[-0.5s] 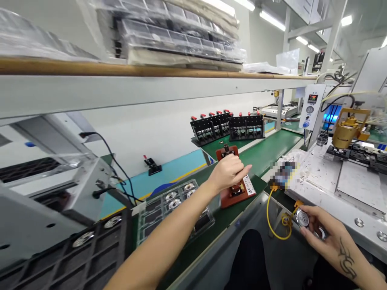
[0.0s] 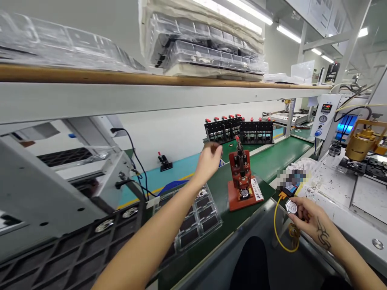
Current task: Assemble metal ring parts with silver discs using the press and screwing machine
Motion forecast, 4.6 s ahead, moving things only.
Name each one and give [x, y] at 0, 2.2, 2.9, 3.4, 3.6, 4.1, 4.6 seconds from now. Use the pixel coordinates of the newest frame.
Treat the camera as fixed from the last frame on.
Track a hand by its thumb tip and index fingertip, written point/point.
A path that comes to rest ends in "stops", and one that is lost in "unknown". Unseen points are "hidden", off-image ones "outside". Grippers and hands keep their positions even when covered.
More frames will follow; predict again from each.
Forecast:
metal ring with silver disc: [291, 207] [230, 183] [230, 183] [230, 183] [230, 183] hidden hidden
metal ring with silver disc: [244, 193] [99, 183] [104, 202] [76, 231] [76, 231] [76, 231] hidden
metal ring part: [188, 183] [188, 183] [188, 183] [188, 183] [192, 187] [266, 213] [386, 270]
red-handled press lever: [238, 139] hidden [209, 177] stops
left hand: [175, 151]/[174, 152] [62, 213]/[64, 203] [69, 224]/[63, 227] [141, 205]/[134, 208] [139, 207]/[131, 211] [202, 205]/[209, 208] [279, 217]/[287, 218]

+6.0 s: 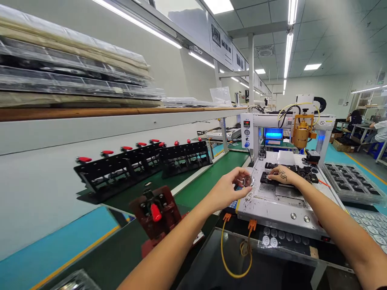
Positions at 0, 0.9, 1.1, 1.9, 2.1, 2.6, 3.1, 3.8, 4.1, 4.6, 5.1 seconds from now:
metal ring part: [245, 181] [279, 255] [280, 256] [283, 256] [283, 259] [262, 253] [257, 252] [258, 252] [260, 253] [257, 252] [250, 243]
small silver disc: hidden hidden hidden hidden [312, 264] [282, 252] [269, 251] [259, 253] [260, 254] [259, 253] [251, 244]
left hand: [201, 192]/[199, 181] [221, 258]/[223, 243] [222, 264]/[225, 249] [225, 265]/[225, 251] [227, 265]/[227, 249] [213, 252]/[215, 247] [211, 260]/[217, 250] [214, 263]/[219, 253] [216, 266]/[221, 254] [212, 271]/[215, 247] [209, 262]/[207, 265]
right hand: [217, 182]/[220, 181] [268, 236]/[270, 234] [231, 245]/[226, 242] [248, 266]/[245, 266] [250, 257]/[249, 255] [234, 250]/[237, 259] [228, 255]/[234, 270] [221, 262]/[224, 273] [222, 262]/[225, 273] [217, 269]/[215, 267] [210, 257]/[212, 261]

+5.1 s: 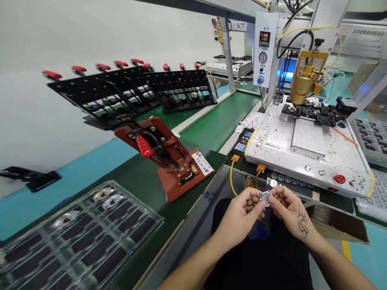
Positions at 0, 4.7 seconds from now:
metal ring part: [266, 198] [184, 158]
metal ring part: [111, 201] [157, 156]
small silver disc: [266, 198] [184, 158]
left hand: [217, 204]/[214, 204] [69, 201]/[67, 203]
right hand: [218, 200]/[218, 201] [205, 203]/[199, 197]

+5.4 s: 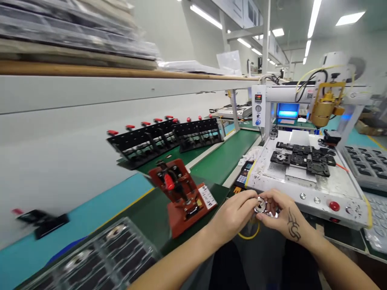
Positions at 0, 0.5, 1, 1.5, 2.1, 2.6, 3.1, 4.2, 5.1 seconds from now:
metal ring part: [281, 157] [288, 159] [294, 155] [272, 158] [243, 195] [288, 237] [271, 227] [264, 231] [260, 231]
metal ring part: [261, 205] [350, 206] [334, 177] [289, 161] [286, 163] [286, 163] [286, 163] hidden hidden
small silver disc: hidden hidden hidden hidden hidden hidden hidden [285, 235] [264, 235]
left hand: [203, 209]/[211, 206] [232, 163]/[231, 158] [231, 159]/[230, 153] [214, 165]/[214, 155] [199, 196]/[197, 184] [228, 236]/[231, 222] [220, 232]/[221, 223] [221, 233]/[220, 224] [216, 238]/[222, 227]
right hand: [209, 217]/[208, 205] [274, 203]/[275, 191] [258, 176]/[260, 171] [227, 164]/[231, 162] [279, 172]/[276, 169] [272, 223]/[271, 222] [225, 219]/[223, 217] [233, 227]/[236, 233] [225, 235]/[229, 244]

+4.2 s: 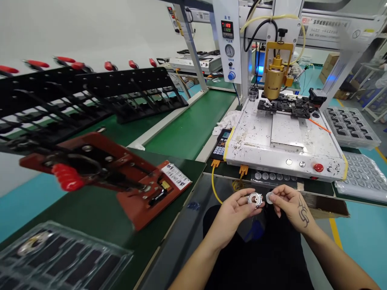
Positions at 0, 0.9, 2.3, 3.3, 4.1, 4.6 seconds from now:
metal ring part: [255, 200] [251, 201] [247, 200] [243, 195] [229, 165] [205, 146]
small silver disc: [270, 197] [252, 202] [248, 199] [243, 195] [229, 165] [205, 146]
red-handled press lever: [68, 177] [68, 177] [68, 177] [68, 177] [93, 93] [105, 54]
left hand: [207, 207]/[205, 195] [204, 213]/[208, 199] [199, 215]/[200, 194] [198, 211]/[198, 212] [72, 186]/[88, 190] unknown
right hand: [220, 198]/[222, 200] [212, 208]/[217, 213] [206, 212]/[202, 210] [199, 209]/[200, 210] [189, 200]/[186, 184] [151, 191]/[151, 178]

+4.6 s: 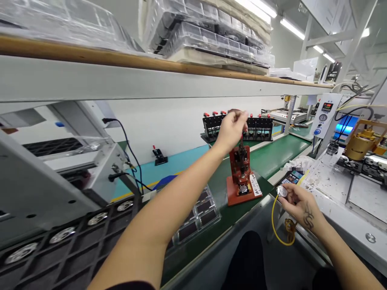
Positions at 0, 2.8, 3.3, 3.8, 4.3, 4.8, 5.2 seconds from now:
metal ring part: [282, 191] [221, 178] [221, 178] hidden hidden hidden hidden
metal ring part: [243, 188] hidden [47, 232] hidden hidden hidden hidden
metal ring part: [204, 188] [204, 188] [183, 168] [237, 197] [346, 253] outside outside
small silver disc: [282, 191] [221, 178] [221, 178] hidden hidden hidden hidden
red-handled press lever: [244, 127] [253, 174] stops

